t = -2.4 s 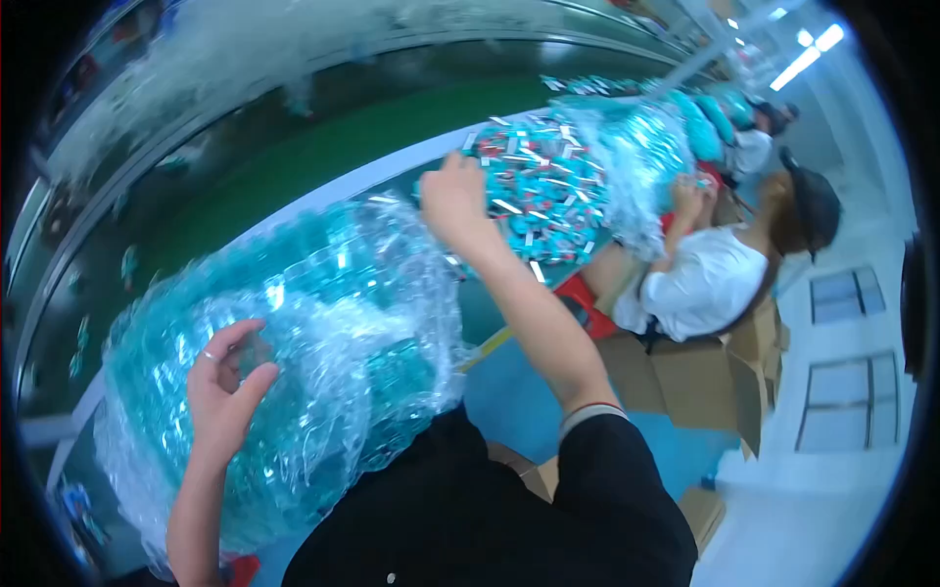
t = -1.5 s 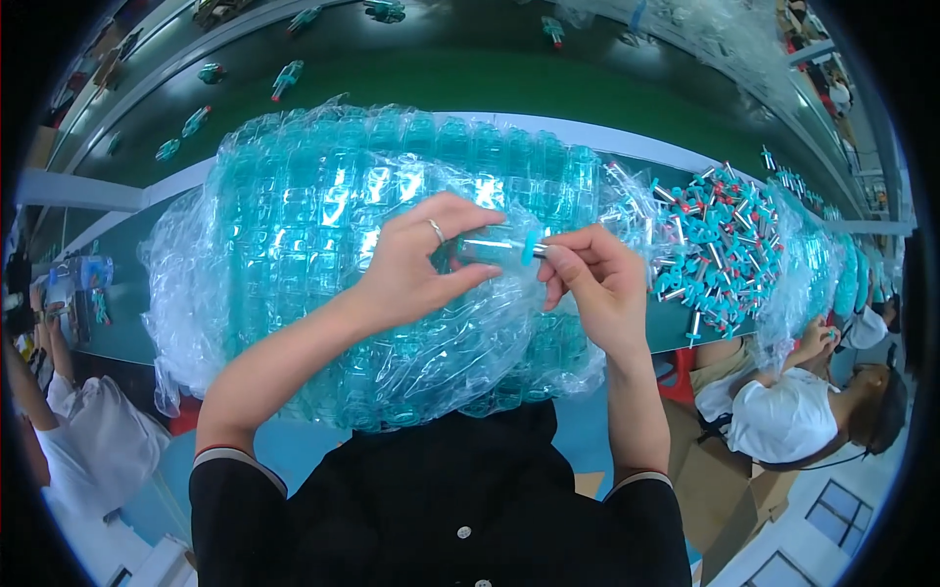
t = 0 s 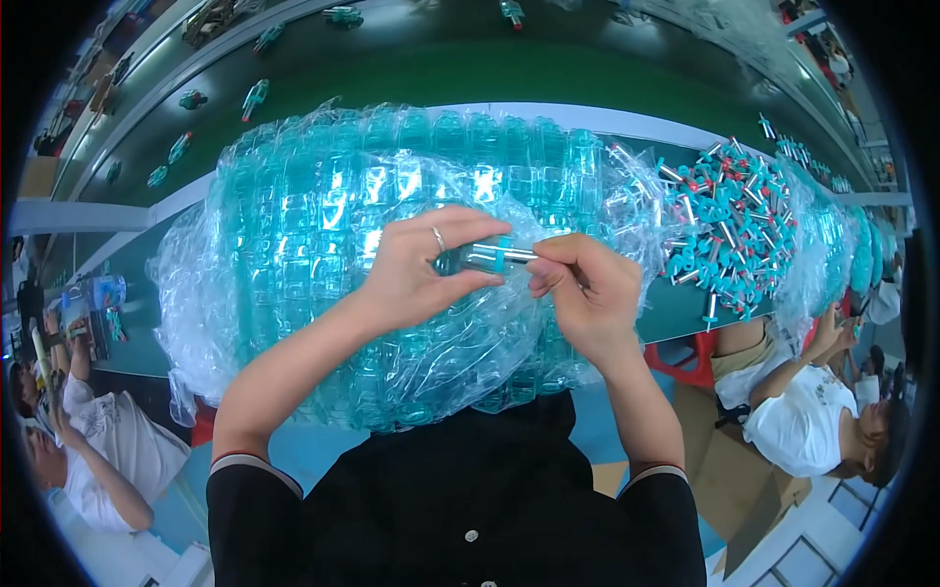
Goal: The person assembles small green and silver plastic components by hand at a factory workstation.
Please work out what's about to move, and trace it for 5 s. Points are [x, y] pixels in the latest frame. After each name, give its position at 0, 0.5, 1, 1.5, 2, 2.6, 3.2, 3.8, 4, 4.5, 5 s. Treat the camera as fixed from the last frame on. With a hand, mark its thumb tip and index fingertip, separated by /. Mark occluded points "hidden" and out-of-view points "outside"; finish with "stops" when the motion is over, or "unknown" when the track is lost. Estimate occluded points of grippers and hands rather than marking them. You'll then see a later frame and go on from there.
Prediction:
clear green plastic housing: [470, 258] [470, 265] [469, 263] [463, 265] [553, 151] [542, 72] stops
silver rod with teal collar: [504, 255] [501, 262] [498, 262] [491, 261] [563, 169] [558, 73] stops
clear green plastic housing: hidden hidden hidden hidden hidden [390, 381] [427, 224] [478, 256] [476, 256] [476, 265] [466, 264]
silver rod with teal collar: hidden hidden hidden hidden hidden hidden [677, 179] [521, 249] [519, 253] [514, 261] [501, 259]
left hand: [493, 282]/[507, 229] [495, 287]/[511, 237] [494, 288]/[511, 238] [492, 288]/[511, 234] [396, 338]/[403, 291] [391, 391]/[387, 391] [468, 268]/[453, 210] [497, 281]/[500, 229] stops
right hand: [536, 262]/[536, 255] [538, 265]/[534, 264] [533, 262]/[531, 262] [524, 260]/[523, 260] [583, 180]/[579, 173] [453, 264]/[439, 223] [685, 202]/[696, 199] [557, 258]/[549, 237] [557, 261]/[547, 244] [543, 264]/[537, 252] [537, 263]/[532, 255]

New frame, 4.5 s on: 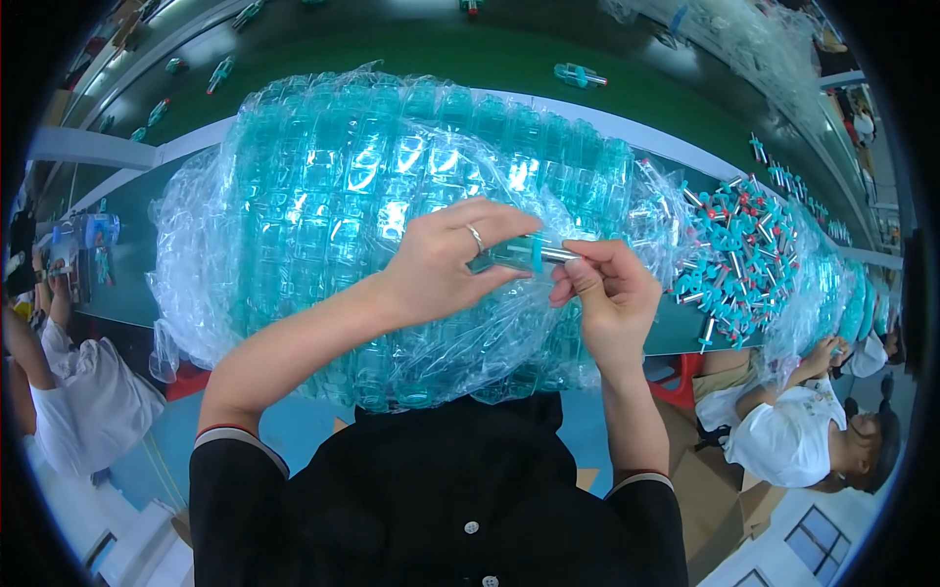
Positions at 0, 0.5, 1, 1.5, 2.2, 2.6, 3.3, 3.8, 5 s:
clear green plastic housing: [507, 252] [494, 250] [492, 256] [487, 256] [485, 243] [615, 92] [570, 63] stops
silver rod with teal collar: [543, 254] [530, 250] [524, 255] [517, 255] [517, 251] [633, 101] [565, 73] stops
clear green plastic housing: hidden hidden hidden hidden hidden hidden [400, 444] [428, 217] [492, 254]
silver rod with teal collar: hidden hidden hidden hidden hidden hidden hidden [697, 203] [536, 258]
left hand: [518, 273]/[541, 227] [516, 272]/[535, 223] [516, 282]/[533, 231] [514, 276]/[534, 229] [498, 285]/[534, 227] [396, 280]/[403, 217] [371, 445]/[382, 450] [456, 272]/[466, 201] [502, 283]/[517, 229]
right hand: [566, 262]/[562, 249] [562, 261]/[558, 252] [555, 264]/[550, 253] [547, 266]/[544, 253] [534, 274]/[551, 252] [645, 121]/[650, 113] [461, 294]/[461, 259] [705, 236]/[706, 225] [553, 276]/[553, 250]

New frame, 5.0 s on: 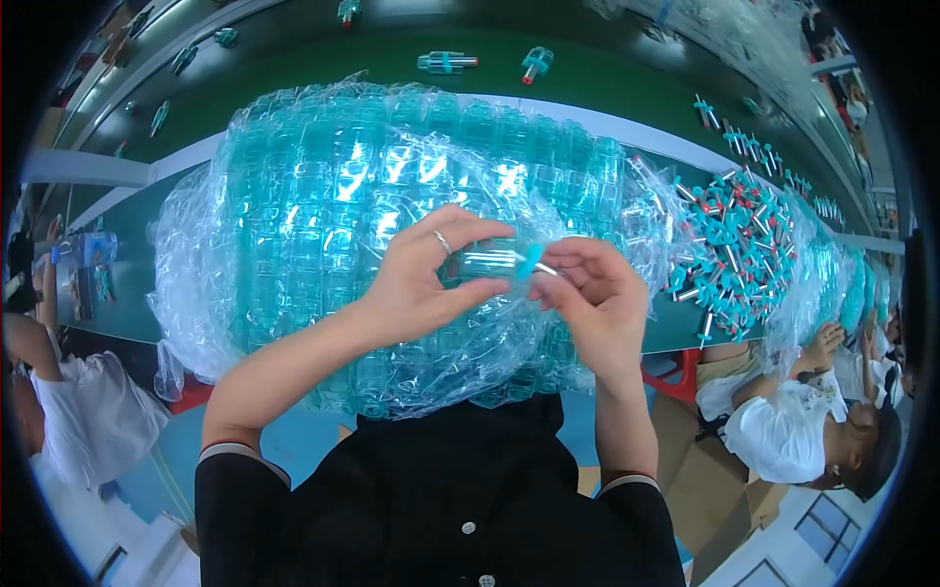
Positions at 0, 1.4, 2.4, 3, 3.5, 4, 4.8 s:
clear green plastic housing: [485, 260] [471, 272] [467, 264] [605, 102] stops
silver rod with teal collar: [529, 263] [505, 270] [501, 261] [609, 102] stops
clear green plastic housing: hidden hidden hidden hidden [221, 271] [397, 238] [491, 260]
silver rod with teal collar: hidden hidden hidden hidden hidden [699, 270] [532, 262]
left hand: [494, 290]/[507, 235] [493, 300]/[510, 248] [496, 308]/[509, 221] [365, 391]/[387, 341] [196, 280]/[224, 256] [363, 204]/[417, 192] [495, 293]/[512, 236]
right hand: [545, 281]/[544, 255] [533, 283]/[533, 271] [532, 268]/[529, 258] [464, 303]/[464, 245] [443, 326]/[442, 275] [700, 276]/[701, 261] [570, 282]/[569, 263]

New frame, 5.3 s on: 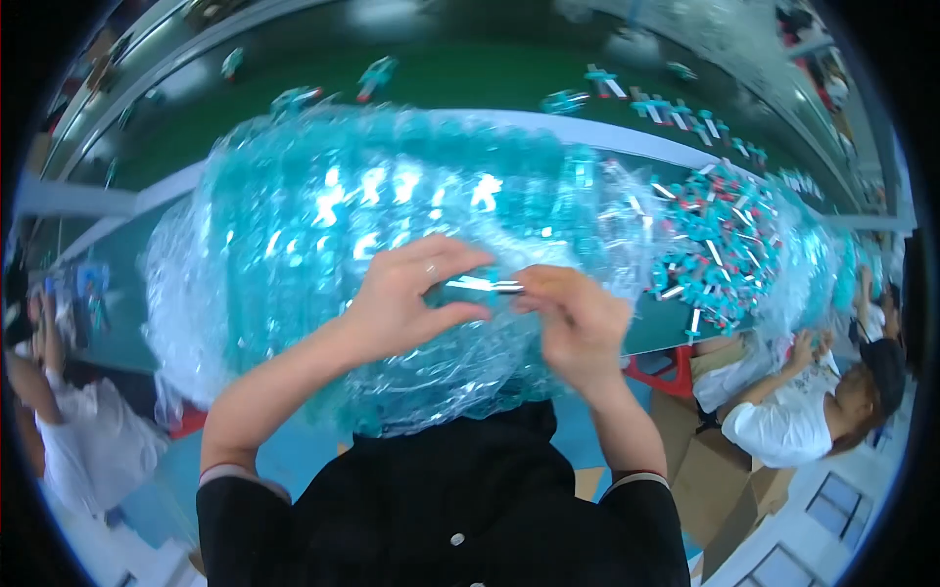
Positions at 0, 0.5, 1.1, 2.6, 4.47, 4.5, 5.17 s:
clear green plastic housing: [457, 289] [449, 282] [439, 284] [439, 285] [493, 51] stops
silver rod with teal collar: [493, 286] [485, 281] [469, 281] [467, 285] [483, 40] stops
clear green plastic housing: hidden hidden hidden hidden [160, 222] [140, 220] [443, 221]
left hand: [476, 314]/[486, 261] [473, 313]/[477, 257] [471, 316]/[477, 263] [465, 316]/[482, 266] [194, 234]/[190, 205] [157, 234]/[157, 202] [455, 252]/[468, 194]
right hand: [530, 292]/[523, 285] [514, 296]/[514, 269] [505, 290]/[496, 280] [498, 300]/[489, 291] [455, 215]/[470, 188] [457, 213]/[470, 187] [654, 183]/[660, 177]

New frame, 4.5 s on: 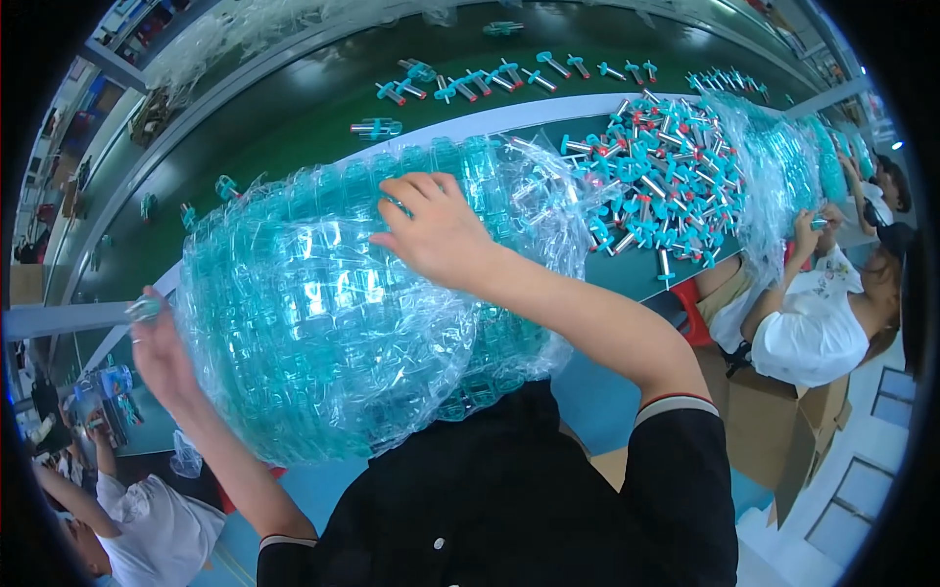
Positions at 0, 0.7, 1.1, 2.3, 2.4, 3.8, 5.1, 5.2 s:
clear green plastic housing: [144, 310] [363, 248] [371, 262] [401, 285] [398, 286] [390, 300] [343, 250] [343, 250]
silver rod with teal collar: hidden hidden [624, 249] [439, 270] [437, 272] [417, 290] [361, 236] [363, 237]
bunch of silver and teal rods: [477, 82] [477, 82] [477, 82] [477, 82] [477, 82] [477, 82] [379, 106] [393, 97]
left hand: [160, 318]/[154, 293] [381, 271]/[377, 219] [389, 283]/[388, 241] [420, 305]/[414, 254] [420, 304]/[411, 252] [421, 314]/[420, 264] [375, 259]/[358, 218] [375, 261]/[359, 219]
right hand: [387, 238]/[390, 212] [579, 146]/[585, 138] [621, 241]/[627, 231] [458, 269]/[453, 256] [454, 268]/[449, 258] [447, 286]/[439, 283] [361, 134]/[373, 106] [389, 120]/[390, 98]

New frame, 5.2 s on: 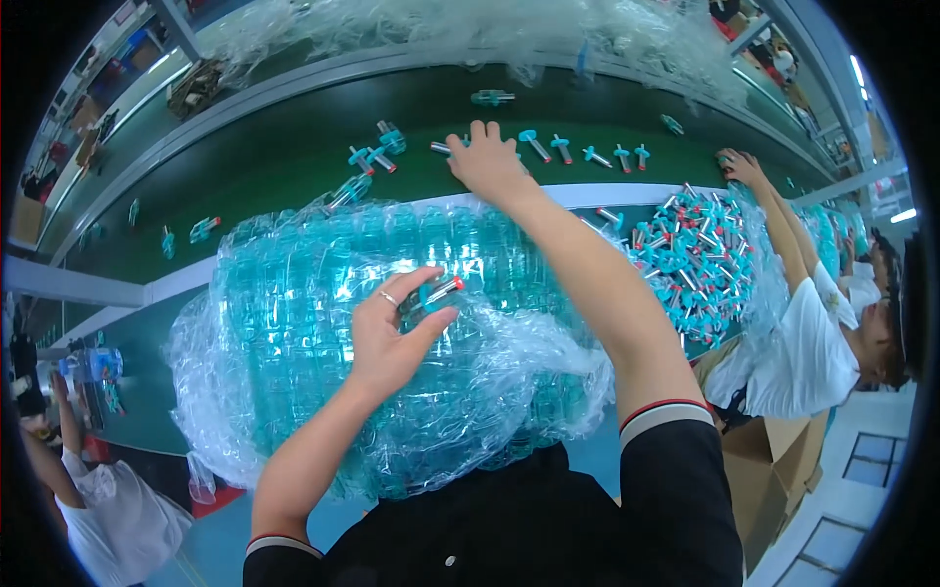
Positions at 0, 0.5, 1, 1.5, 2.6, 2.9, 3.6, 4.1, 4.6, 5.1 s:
clear green plastic housing: [419, 299] [422, 302] [416, 307] [416, 307] [433, 307] [405, 310] [422, 291] [319, 186] [286, 208] hidden
silver rod with teal collar: [442, 291] [447, 294] [444, 300] [443, 296] [457, 292] [396, 290] [433, 280] [323, 166] [302, 203] hidden
bunch of silver and teal rods: [479, 148] [566, 144] [577, 146] [614, 214] hidden hidden hidden hidden hidden hidden
small bunch of silver and teal rods: [372, 158] [372, 158] [372, 158] [372, 158] [372, 158] [372, 158] [500, 144] [637, 227] hidden hidden
silver rod with teal collar: hidden hidden hidden hidden hidden hidden hidden hidden [645, 225] [413, 306]
left hand: [451, 316]/[440, 271] [447, 319]/[440, 276] [443, 324]/[437, 283] [434, 325]/[429, 283] [456, 318]/[447, 281] [419, 324]/[412, 280] [436, 303]/[416, 261] [327, 194]/[307, 180] [327, 262]/[319, 238] [334, 272]/[345, 227]
right hand: [457, 164]/[462, 143] [540, 152]/[545, 131] [569, 157]/[566, 135] [624, 232]/[620, 205] [611, 228]/[613, 209] [363, 175]/[374, 161] [506, 163]/[514, 145] [629, 233]/[640, 221] [642, 234]/[653, 221] [419, 317]/[411, 300]

